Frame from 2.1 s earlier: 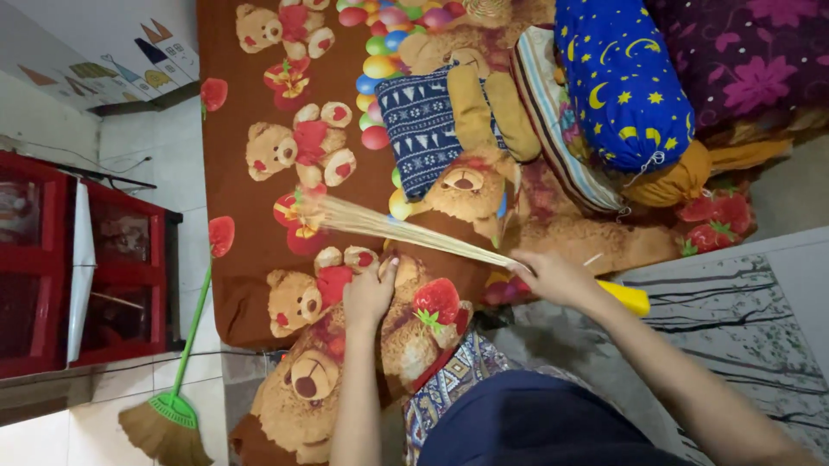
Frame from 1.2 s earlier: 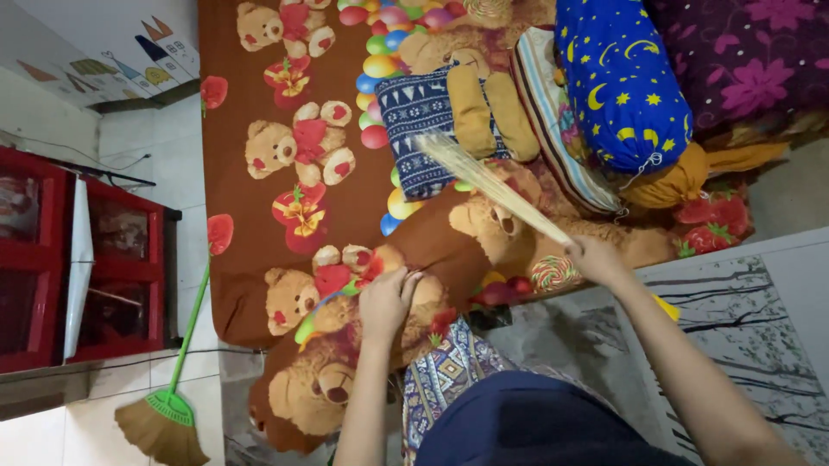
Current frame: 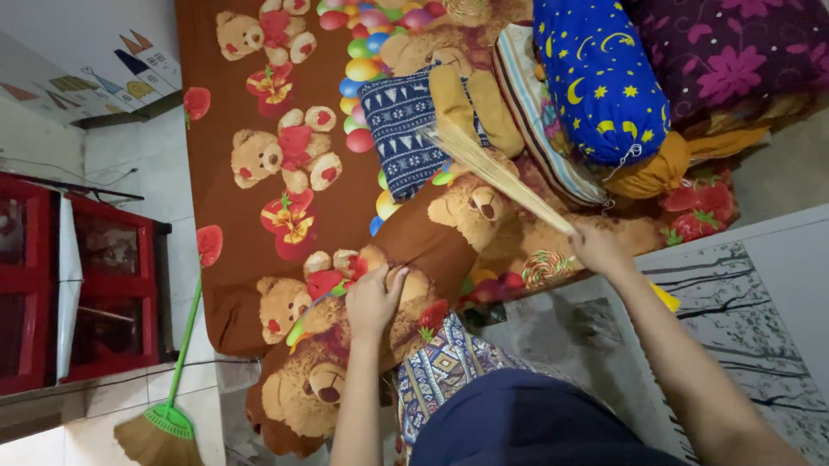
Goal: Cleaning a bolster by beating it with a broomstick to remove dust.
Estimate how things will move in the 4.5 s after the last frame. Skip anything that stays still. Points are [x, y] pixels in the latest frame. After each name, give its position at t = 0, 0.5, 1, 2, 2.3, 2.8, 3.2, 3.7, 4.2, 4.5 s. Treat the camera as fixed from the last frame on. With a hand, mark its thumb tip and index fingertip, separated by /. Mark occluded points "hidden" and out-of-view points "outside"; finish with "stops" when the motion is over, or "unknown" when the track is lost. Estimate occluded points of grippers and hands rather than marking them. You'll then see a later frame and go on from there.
stick broom with yellow handle: [540, 208] [495, 230] [448, 254] [526, 203] [495, 218] [459, 250] [521, 202] [523, 207] [512, 227] [481, 226]
right hand: [566, 237]/[565, 228] [540, 268]/[541, 257] [506, 290]/[509, 281] [551, 229]/[554, 224] [523, 228]/[527, 225] [496, 252]/[496, 243] [543, 218]/[550, 219] [544, 230]/[548, 227] [548, 265]/[551, 265] [526, 267]/[524, 262]

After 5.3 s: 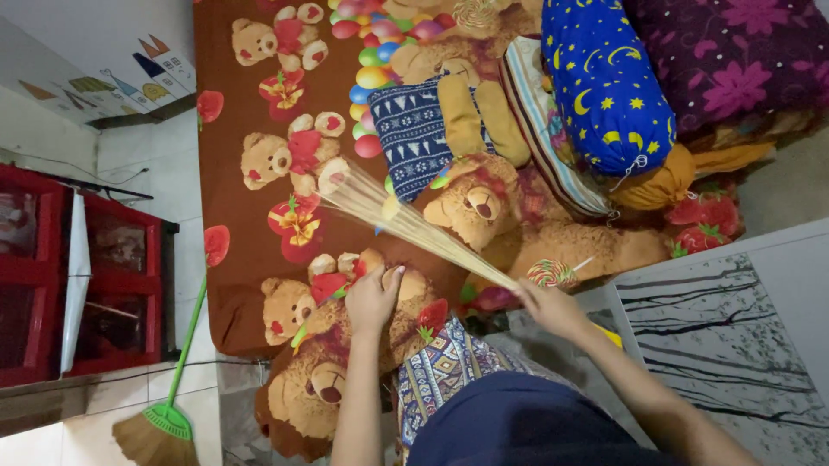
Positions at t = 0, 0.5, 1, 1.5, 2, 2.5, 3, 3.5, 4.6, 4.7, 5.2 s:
stick broom with yellow handle: [466, 260] [546, 221] [409, 181] [380, 251] [376, 252] [413, 249] [494, 213] [544, 221] [520, 229] [531, 227] [507, 234]
brown teddy bear print bolster: [391, 295] [360, 275] [383, 300] [392, 300] [398, 300] [394, 295] [373, 284] [376, 292] [366, 296] stops
left hand: [402, 270]/[387, 277] [353, 226]/[348, 233] [419, 308]/[406, 314] [435, 330]/[420, 333] [385, 270]/[376, 266] [383, 251]/[369, 253] [385, 232]/[381, 244] [377, 256]/[367, 250] [350, 255]/[346, 256] stops
right hand: [519, 294]/[517, 286] [572, 262]/[572, 270] [468, 249]/[478, 233] [427, 254]/[432, 255] [427, 259]/[429, 262] [451, 265]/[448, 249] [539, 247]/[541, 243] [564, 240]/[570, 239] [547, 263]/[553, 259] [555, 253]/[561, 249] [540, 269]/[540, 265]

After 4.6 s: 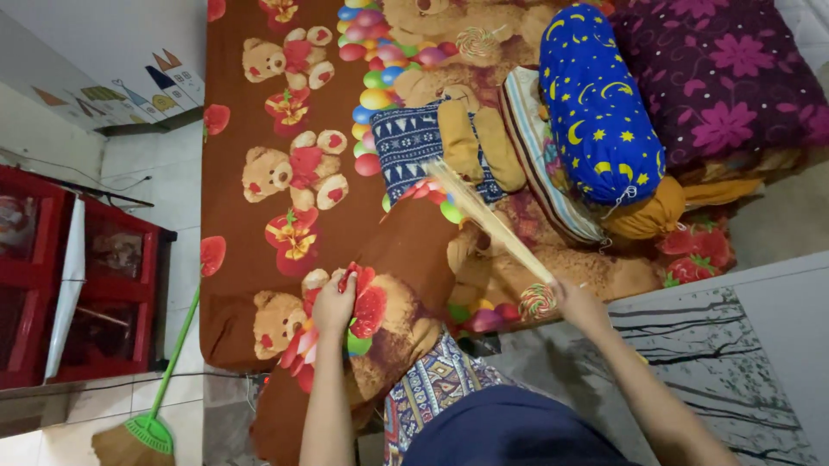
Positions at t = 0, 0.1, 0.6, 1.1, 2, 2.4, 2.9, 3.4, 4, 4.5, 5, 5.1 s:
stick broom with yellow handle: [521, 254] [531, 252] [507, 258] [474, 262] [484, 248] [513, 248] [472, 253] [442, 289] [468, 283] [464, 245] [490, 241] [431, 252]
left hand: [353, 274]/[349, 274] [353, 274]/[348, 275] [355, 274]/[350, 275] [360, 277]/[353, 274] [358, 276]/[352, 274] [358, 276]/[353, 275] [358, 276]/[353, 276] [361, 274]/[354, 274] [371, 277]/[365, 273] [375, 282]/[368, 278] [367, 278]/[360, 276] [363, 278]/[357, 274]
right hand: [546, 288]/[552, 285] [555, 279]/[561, 274] [540, 294]/[540, 289] [517, 297]/[517, 290] [526, 287]/[528, 284] [542, 280]/[545, 283] [519, 288]/[520, 287] [499, 309]/[498, 297] [515, 306]/[513, 295] [514, 271]/[517, 266] [516, 262]/[519, 259] [485, 287]/[484, 275]

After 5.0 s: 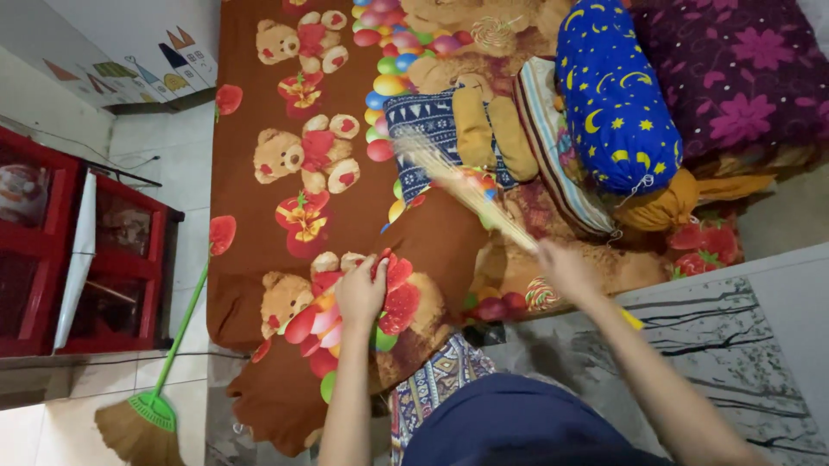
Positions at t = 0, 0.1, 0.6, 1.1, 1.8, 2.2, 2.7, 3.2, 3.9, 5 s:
stick broom with yellow handle: [508, 229] [449, 238] [500, 221] [513, 231] [521, 241] [471, 253] [454, 271] [448, 257] [455, 266] [475, 249]
left hand: [385, 260]/[377, 258] [381, 260]/[374, 257] [366, 260]/[361, 259] [367, 260]/[362, 258] [364, 258]/[358, 257] [366, 258]/[360, 261] stops
right hand: [534, 251]/[536, 248] [503, 274]/[502, 262] [531, 249]/[530, 248] [532, 254]/[532, 257] [543, 272]/[545, 268] [516, 293]/[514, 291] [506, 303]/[504, 293] [507, 288]/[504, 277] [502, 284]/[499, 275] [520, 275]/[521, 279]

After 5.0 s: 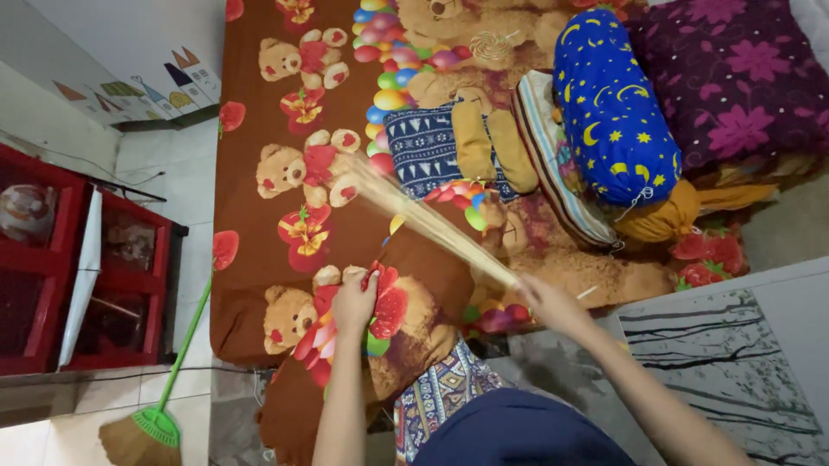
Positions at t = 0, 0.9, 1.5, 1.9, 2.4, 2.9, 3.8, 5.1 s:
stick broom with yellow handle: [479, 259] [519, 214] [402, 252] [439, 268] [505, 247] [543, 232] [486, 269] [502, 236]
brown teddy bear print bolster: [383, 308] [366, 288] [402, 303] [403, 300] [403, 295] [392, 306] stops
left hand: [376, 274]/[369, 275] [425, 290]/[414, 291] [417, 297]/[406, 317] [388, 265]/[382, 269] [378, 271]/[378, 277] [371, 283]/[372, 290] [372, 281]/[372, 282] [375, 281]/[374, 283]
right hand: [525, 284]/[526, 287] [556, 268]/[555, 266] [446, 274]/[444, 259] [492, 286]/[493, 278] [544, 277]/[545, 274] [567, 253]/[571, 250] [528, 289]/[525, 286] [531, 245]/[530, 247]

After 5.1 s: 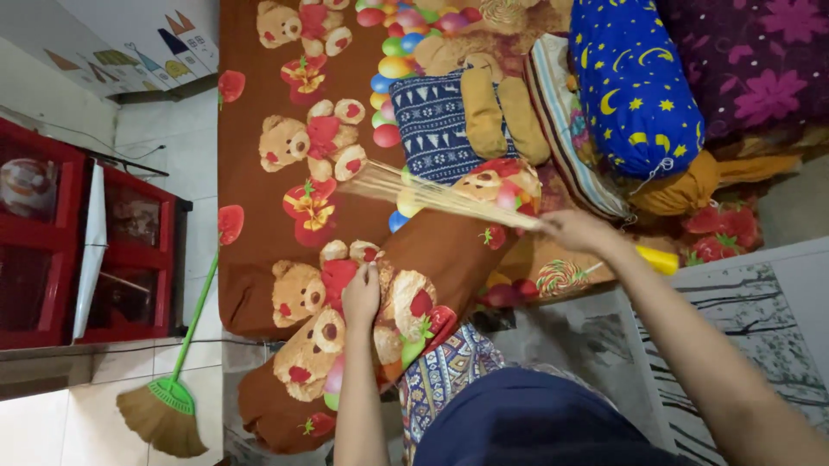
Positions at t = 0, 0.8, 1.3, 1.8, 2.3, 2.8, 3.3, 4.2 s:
stick broom with yellow handle: [505, 217] [543, 210] [534, 220] [504, 223] [480, 245] [483, 239] [502, 218] [503, 237]
left hand: [373, 264]/[372, 265] [368, 264]/[369, 265] [357, 267]/[358, 267] [359, 265]/[359, 264] [364, 265]/[364, 263] stops
right hand: [535, 227]/[534, 229] [564, 240]/[568, 237] [563, 256]/[564, 256] [549, 258]/[551, 250] [518, 260]/[519, 253] [518, 248]/[520, 236] [525, 232]/[533, 227] [542, 263]/[542, 255]

